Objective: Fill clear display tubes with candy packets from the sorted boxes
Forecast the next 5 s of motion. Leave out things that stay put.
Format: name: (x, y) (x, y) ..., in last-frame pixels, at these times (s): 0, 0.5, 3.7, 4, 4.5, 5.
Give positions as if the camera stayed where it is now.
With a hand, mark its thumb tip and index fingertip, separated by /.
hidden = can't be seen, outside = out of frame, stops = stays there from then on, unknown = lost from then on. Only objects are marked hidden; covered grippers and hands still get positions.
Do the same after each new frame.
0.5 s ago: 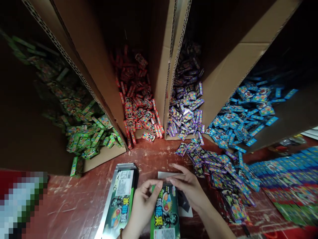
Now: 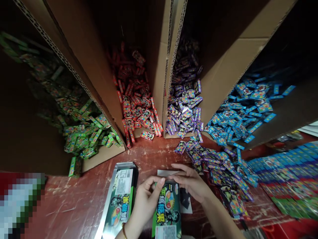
green printed clear candy pouch: (119, 203) (119, 203) (119, 203) (117, 209) (104, 210) (137, 216)
left hand: (164, 180)/(166, 183) (171, 188)/(165, 182) (117, 204)/(110, 188) (127, 214)/(107, 199) (115, 204)/(103, 188) (140, 187)/(141, 175)
right hand: (174, 178)/(171, 166) (174, 171)/(174, 174) (216, 173)/(213, 167) (117, 178)/(118, 171) (109, 194)/(113, 197) (141, 180)/(140, 187)

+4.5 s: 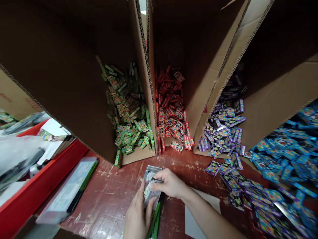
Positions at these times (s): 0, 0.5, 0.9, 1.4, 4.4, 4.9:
green printed clear candy pouch: (152, 199) (186, 214) (197, 220) (199, 193) hidden (208, 209)
blue candy packet: hidden hidden hidden hidden (260, 165) (209, 169)
left hand: (152, 199)/(144, 181) (177, 192)/(177, 180) (195, 195)/(189, 200) (178, 201)/(171, 201) unknown
right hand: (149, 188)/(152, 192) (181, 185)/(180, 191) (205, 190)/(203, 198) (221, 184)/(222, 193) (264, 167)/(265, 157) (216, 173)/(212, 164)

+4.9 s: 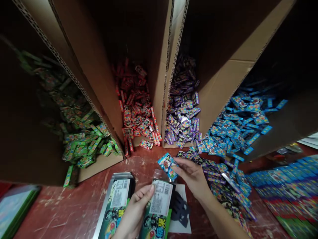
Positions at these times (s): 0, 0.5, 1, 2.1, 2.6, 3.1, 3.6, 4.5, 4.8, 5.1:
green printed clear candy pouch: (157, 216) (158, 218) (156, 216) (161, 219) (167, 223) (165, 222) (161, 220) (144, 199) (154, 213) (156, 218)
blue candy packet: (168, 167) (167, 177) (170, 166) (172, 177) (181, 187) (174, 182) (161, 185) hidden hidden hidden
purple candy packet: (181, 155) (181, 155) (181, 155) (181, 155) (181, 155) (181, 155) (181, 155) (180, 158) (173, 158) (163, 171)
left hand: (156, 187)/(161, 188) (157, 187)/(164, 188) (154, 185)/(161, 187) (158, 188)/(165, 192) (165, 190)/(170, 201) (163, 190)/(168, 198) (157, 188)/(159, 194) (136, 166)/(142, 167) (149, 181)/(155, 184) (152, 186)/(158, 190)
right hand: (174, 169)/(171, 161) (172, 177)/(169, 170) (175, 169)/(172, 163) (176, 178)/(170, 165) (180, 188)/(172, 177) (172, 186)/(165, 176) (166, 188)/(165, 185) (176, 159)/(182, 155) (174, 161)/(173, 152) (166, 172)/(163, 163)

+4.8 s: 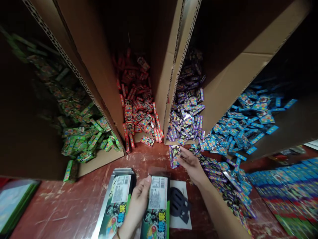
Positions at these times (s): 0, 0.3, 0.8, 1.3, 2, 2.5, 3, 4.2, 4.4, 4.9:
green printed clear candy pouch: (157, 210) (159, 216) (159, 219) (153, 211) (148, 208) (156, 214) (153, 211) (153, 218) (149, 218) (141, 207)
purple candy packet: (175, 156) (165, 169) (164, 175) hidden hidden hidden hidden hidden hidden hidden
red candy packet: (148, 141) (148, 141) (148, 141) (148, 141) (167, 157) (183, 153) (179, 167) (153, 180) hidden hidden
left hand: (151, 178)/(157, 182) (154, 184)/(160, 188) (155, 184)/(162, 187) (149, 182)/(154, 186) (142, 182)/(147, 185) (151, 183)/(156, 187) (148, 182)/(153, 184) (147, 185)/(155, 186) (144, 186)/(151, 187) (140, 189)/(143, 187)
right hand: (176, 159)/(176, 150) (169, 170)/(166, 161) (168, 174)/(166, 169) (153, 159)/(152, 158) (164, 161)/(167, 158) (177, 158)/(183, 159) (176, 162)/(176, 160) (157, 180)/(153, 177) (152, 177)/(149, 178) (100, 161)/(99, 153)

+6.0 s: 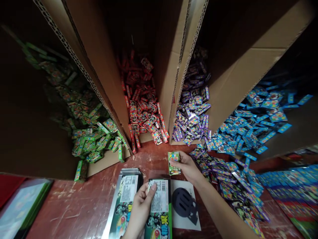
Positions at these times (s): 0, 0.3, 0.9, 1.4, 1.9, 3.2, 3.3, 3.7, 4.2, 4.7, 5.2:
green printed clear candy pouch: (158, 212) (157, 213) (151, 215) (150, 219) (163, 217) (148, 207) stops
green candy packet: (174, 163) (171, 158) (159, 182) hidden hidden hidden hidden hidden hidden hidden hidden
dark round slotted weight: (184, 203) (184, 203) (184, 203) (184, 203) (184, 203) (190, 182) (189, 174) (183, 165) stops
white label sheet: (184, 216) (184, 216) (184, 216) (184, 216) (184, 216) (185, 202) (187, 202) (181, 206) (181, 209) (181, 212) (180, 206)
left hand: (157, 186)/(158, 187) (157, 187)/(158, 187) (156, 191)/(156, 183) (151, 190)/(151, 186) (151, 187)/(150, 188) (176, 209)/(178, 180) (179, 205)/(178, 179) (170, 190)/(168, 189) (164, 183)/(160, 193) (165, 181)/(166, 181) (163, 176)/(160, 187)
right hand: (171, 161)/(173, 153) (171, 158)/(171, 152) (160, 185)/(155, 176) (162, 190)/(160, 184) (158, 188)/(158, 185) (192, 194)/(191, 174) (190, 184)/(190, 167) (184, 169)/(184, 158) (187, 173)/(184, 168) (185, 178)/(186, 180) (186, 171)/(188, 178)

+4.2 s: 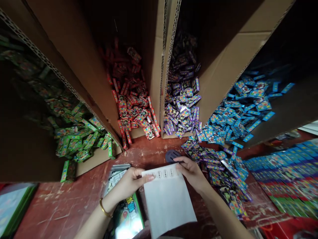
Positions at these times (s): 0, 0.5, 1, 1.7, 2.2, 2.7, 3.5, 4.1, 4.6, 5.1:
dark round slotted weight: (173, 157) (173, 157) (173, 157) (173, 157) (173, 157) (173, 157) (172, 188) (176, 181) stops
white label sheet: (168, 201) (169, 203) (167, 199) (162, 203) (164, 205) (164, 202) (165, 199) (164, 186) (167, 192) (166, 194)
left hand: (153, 178)/(149, 187) (154, 175)/(155, 175) (151, 171)/(149, 182) (151, 176)/(149, 176) (148, 172)/(143, 182) (154, 177)/(151, 179) (153, 168)/(150, 173) unknown
right hand: (176, 166)/(174, 161) (174, 170)/(175, 172) (175, 164)/(177, 171) (176, 171)/(177, 179) (177, 167)/(183, 179) (184, 167)/(183, 169) (177, 197)/(174, 182) (172, 168)/(171, 161) (174, 168)/(175, 168) (172, 168)/(174, 169)

